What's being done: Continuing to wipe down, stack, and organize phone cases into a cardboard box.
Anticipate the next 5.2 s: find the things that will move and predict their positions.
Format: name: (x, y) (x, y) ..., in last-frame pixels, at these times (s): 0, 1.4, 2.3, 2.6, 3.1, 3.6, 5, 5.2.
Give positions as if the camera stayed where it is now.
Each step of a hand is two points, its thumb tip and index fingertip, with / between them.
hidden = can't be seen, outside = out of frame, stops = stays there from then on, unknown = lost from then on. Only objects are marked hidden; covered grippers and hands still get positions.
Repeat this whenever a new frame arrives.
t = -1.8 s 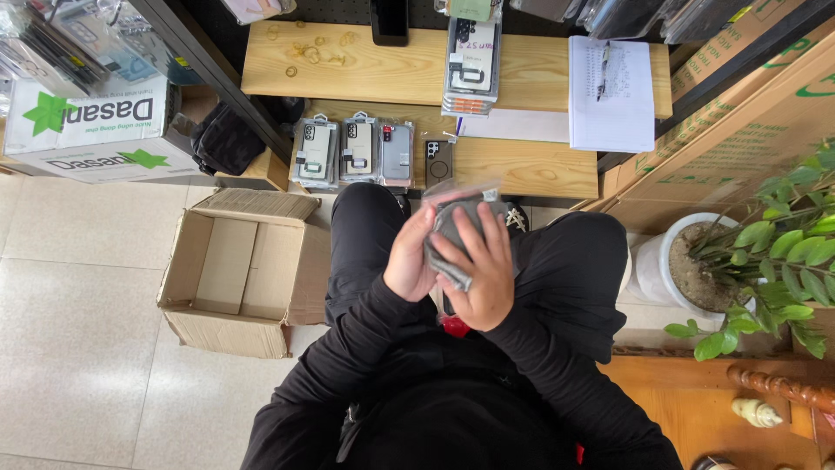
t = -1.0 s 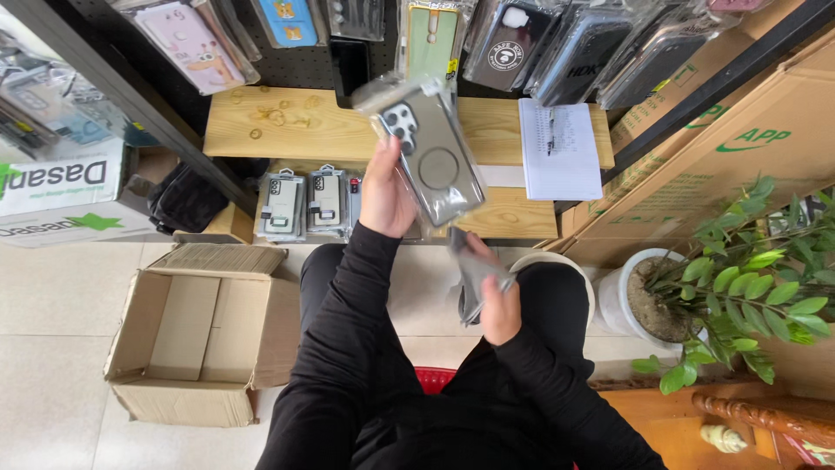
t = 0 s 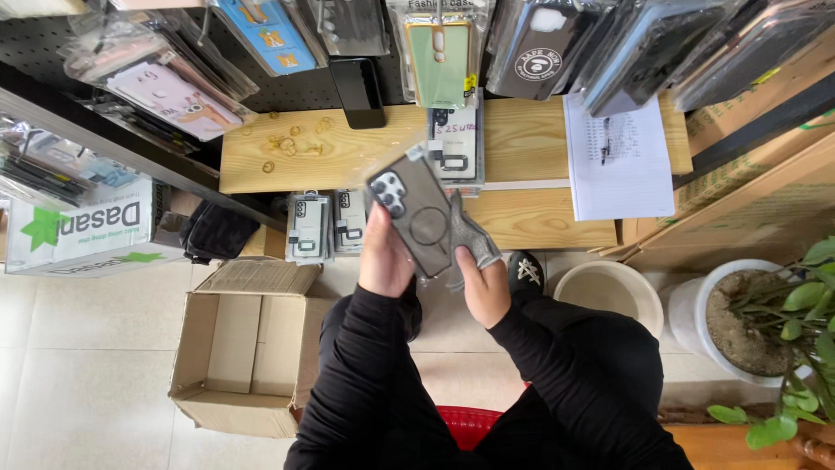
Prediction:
smoky phone case in clear plastic sleeve: (417, 213) (391, 175) (439, 195) (459, 204) (409, 188) (421, 192) (424, 188) (448, 197)
grey cleaning cloth: (470, 242) (434, 235) (511, 227) (533, 211) (476, 243) (497, 233) (489, 237) (526, 213)
left hand: (383, 210)/(393, 177) (355, 184)/(361, 158) (457, 227)/(457, 210) (479, 233)/(479, 213) (435, 212)/(428, 191) (447, 225)/(441, 208) (449, 215)/(450, 200) (462, 224)/(460, 205)
right hand: (457, 248)/(458, 223) (439, 274)/(414, 255) (523, 223)/(521, 218) (555, 210)/(546, 183) (499, 233)/(485, 233) (509, 222)/(496, 210) (523, 207)/(489, 209) (570, 201)/(534, 190)

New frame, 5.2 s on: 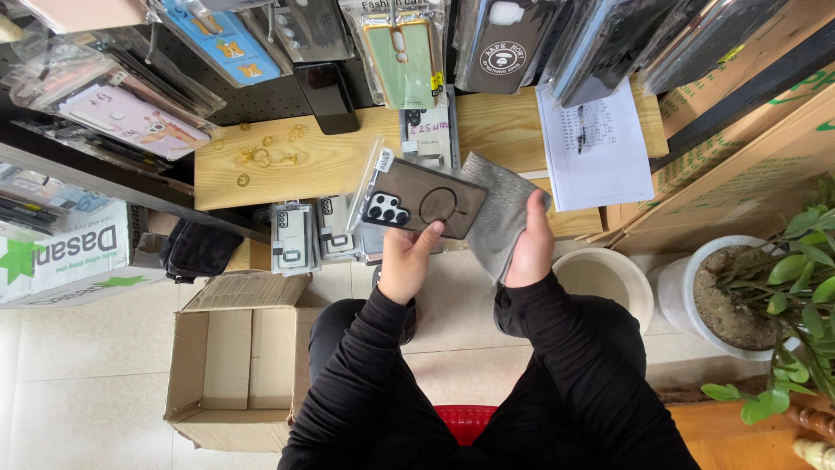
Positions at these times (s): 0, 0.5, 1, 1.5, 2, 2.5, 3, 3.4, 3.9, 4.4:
smoky phone case in clear plastic sleeve: (423, 200) (459, 223) (406, 207) (462, 270) (429, 204) (374, 193) (399, 208) (436, 226) (409, 215) (446, 273)
grey cleaning cloth: (500, 211) (514, 202) (446, 260) (472, 191) (432, 233) (410, 255) (483, 220) (475, 223) (472, 225) (462, 207)
left hand: (439, 226)/(435, 207) (457, 247)/(460, 217) (392, 213)/(382, 182) (460, 238)/(463, 202) (391, 216)/(420, 194) (322, 195)/(349, 174) (385, 200)/(374, 166) (428, 229)/(422, 194) (396, 212)/(366, 169) (455, 250)/(450, 203)
right hand: (541, 196)/(507, 187) (535, 205)/(523, 208) (448, 228)/(450, 230) (455, 244)/(447, 187) (418, 285)/(401, 241) (404, 305)/(383, 279) (512, 187)/(485, 186) (493, 228)/(483, 214) (484, 228)/(472, 221) (448, 255)/(438, 208)

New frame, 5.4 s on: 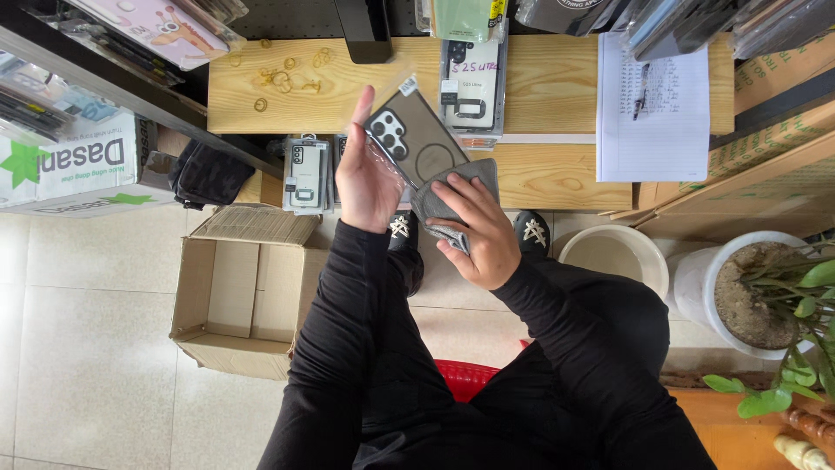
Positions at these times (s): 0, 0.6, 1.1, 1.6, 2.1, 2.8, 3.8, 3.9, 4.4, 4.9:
smoky phone case in clear plastic sleeve: (420, 148) (440, 160) (459, 178) (430, 151) (398, 128) (462, 151) (457, 191) (455, 191) (414, 146) (407, 128)
grey cleaning cloth: (457, 200) (526, 187) (485, 181) (469, 194) (486, 207) (551, 164) (478, 168) (478, 170) (450, 197) (484, 189)
left hand: (356, 131)/(368, 98) (385, 136)/(396, 104) (426, 150)/(462, 136) (353, 127)/(391, 109) (309, 129)/(342, 102) (388, 137)/(430, 120) (445, 162)/(473, 158) (445, 161)/(474, 159) (340, 129)/(371, 100) (318, 126)/(352, 91)
right hand: (438, 246)/(427, 223) (554, 191)/(524, 176) (448, 233)/(441, 189) (437, 253)/(432, 216) (527, 182)/(504, 187) (545, 189)/(526, 136) (443, 218)/(446, 168) (442, 220)/(445, 168) (432, 251)/(425, 216) (531, 175)/(503, 170)

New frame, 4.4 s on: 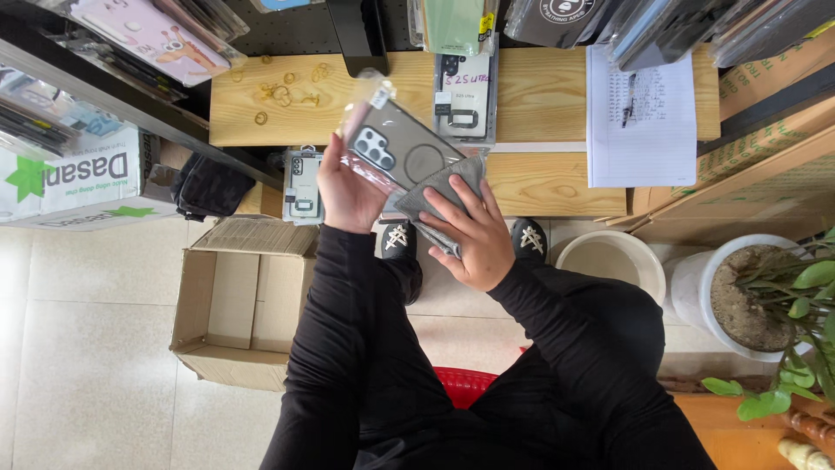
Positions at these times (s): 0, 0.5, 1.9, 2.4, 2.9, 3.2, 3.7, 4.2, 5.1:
smoky phone case in clear plastic sleeve: (408, 154) (401, 137) (474, 152) (428, 163) (487, 248) (484, 210) (419, 170) (474, 209) (475, 197)
grey cleaning cloth: (444, 202) (476, 195) (563, 157) (430, 218) (520, 163) (548, 154) (452, 213) (519, 168) (485, 191)
left hand: (336, 139)/(366, 110) (315, 136)/(347, 103) (441, 167)/(447, 173) (386, 164)/(451, 147) (499, 250)/(504, 192) (476, 235)/(495, 176) (407, 193)/(417, 154) (458, 232)/(467, 171) (446, 173)/(490, 174)
right hand: (426, 255)/(420, 221) (521, 180)/(495, 176) (548, 163)/(556, 150) (414, 281)/(398, 240) (505, 199)/(514, 143) (565, 161)/(548, 157) (436, 251)/(442, 205) (511, 203)/(512, 155) (456, 227)/(458, 173)

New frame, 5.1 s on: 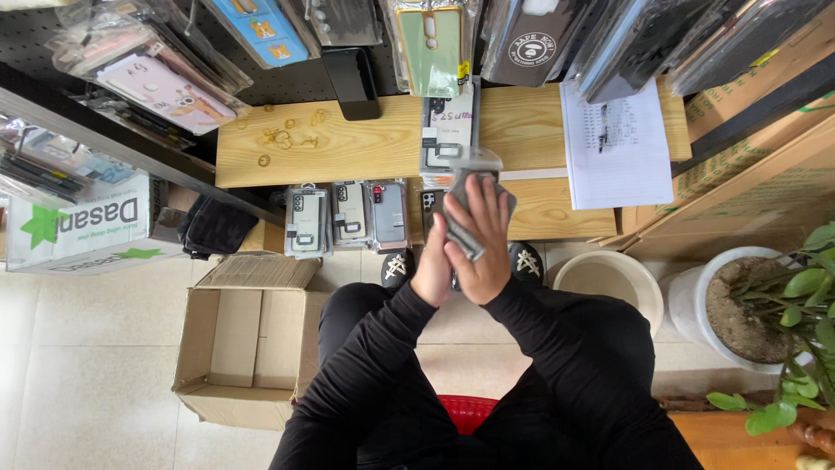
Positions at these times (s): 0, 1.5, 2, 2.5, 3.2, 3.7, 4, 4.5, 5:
smoky phone case in clear plastic sleeve: (463, 222) (464, 224) (419, 190) (458, 217) (438, 196) (452, 193) (487, 243) (447, 196) (462, 192)
grey cleaning cloth: (472, 215) (501, 191) (467, 232) (460, 208) (456, 235) (449, 233) (498, 190) (475, 222) (458, 233)
left hand: (435, 201)/(476, 200) (449, 239)/(453, 201) (407, 204)/(408, 172) (440, 215)/(470, 202) (419, 215)/(420, 172) (415, 224)/(436, 174) (495, 257)/(489, 206) (425, 214)/(416, 163) (424, 203)/(455, 179)
right hand: (447, 250)/(447, 200) (497, 220)/(499, 176) (457, 286)/(439, 227) (449, 244)/(448, 192) (450, 262)/(451, 216) (440, 267)/(443, 213) (501, 222)/(509, 167) (496, 249)/(458, 204) (445, 269)/(442, 218)

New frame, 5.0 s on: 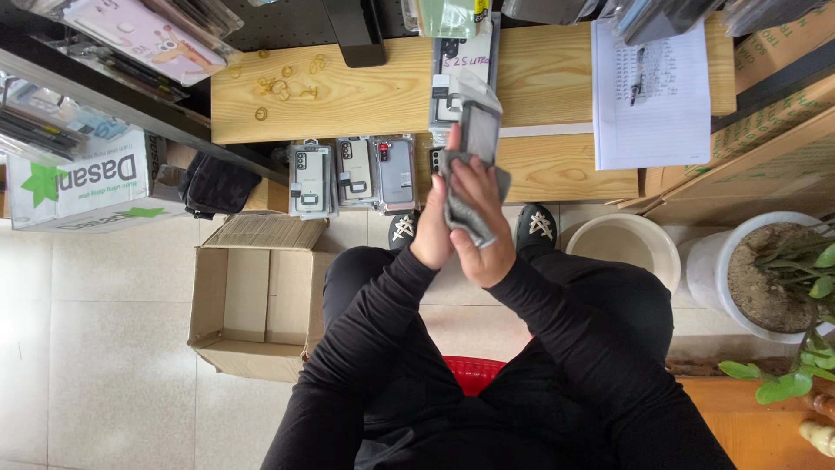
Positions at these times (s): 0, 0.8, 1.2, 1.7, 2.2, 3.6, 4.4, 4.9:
smoky phone case in clear plastic sleeve: (475, 150) (464, 220) (457, 222) (450, 196) (458, 216) (463, 220) (483, 222) (467, 235)
grey cleaning cloth: (470, 196) (480, 172) (467, 173) (519, 161) (474, 160) (478, 170) (523, 153) (483, 181)
left hand: (432, 163)/(467, 135) (481, 207)/(483, 191) (474, 207)/(479, 182) (455, 187)/(457, 143) (470, 203)/(470, 142) (480, 204)/(484, 149) (482, 211)/(481, 147) (473, 194)/(484, 181)
right hand: (453, 236)/(452, 180) (467, 211)/(450, 171) (456, 215)/(434, 181) (544, 160)/(530, 158) (473, 179)/(476, 135) (489, 221)/(472, 161) (526, 151)/(517, 155) (466, 210)/(457, 189)

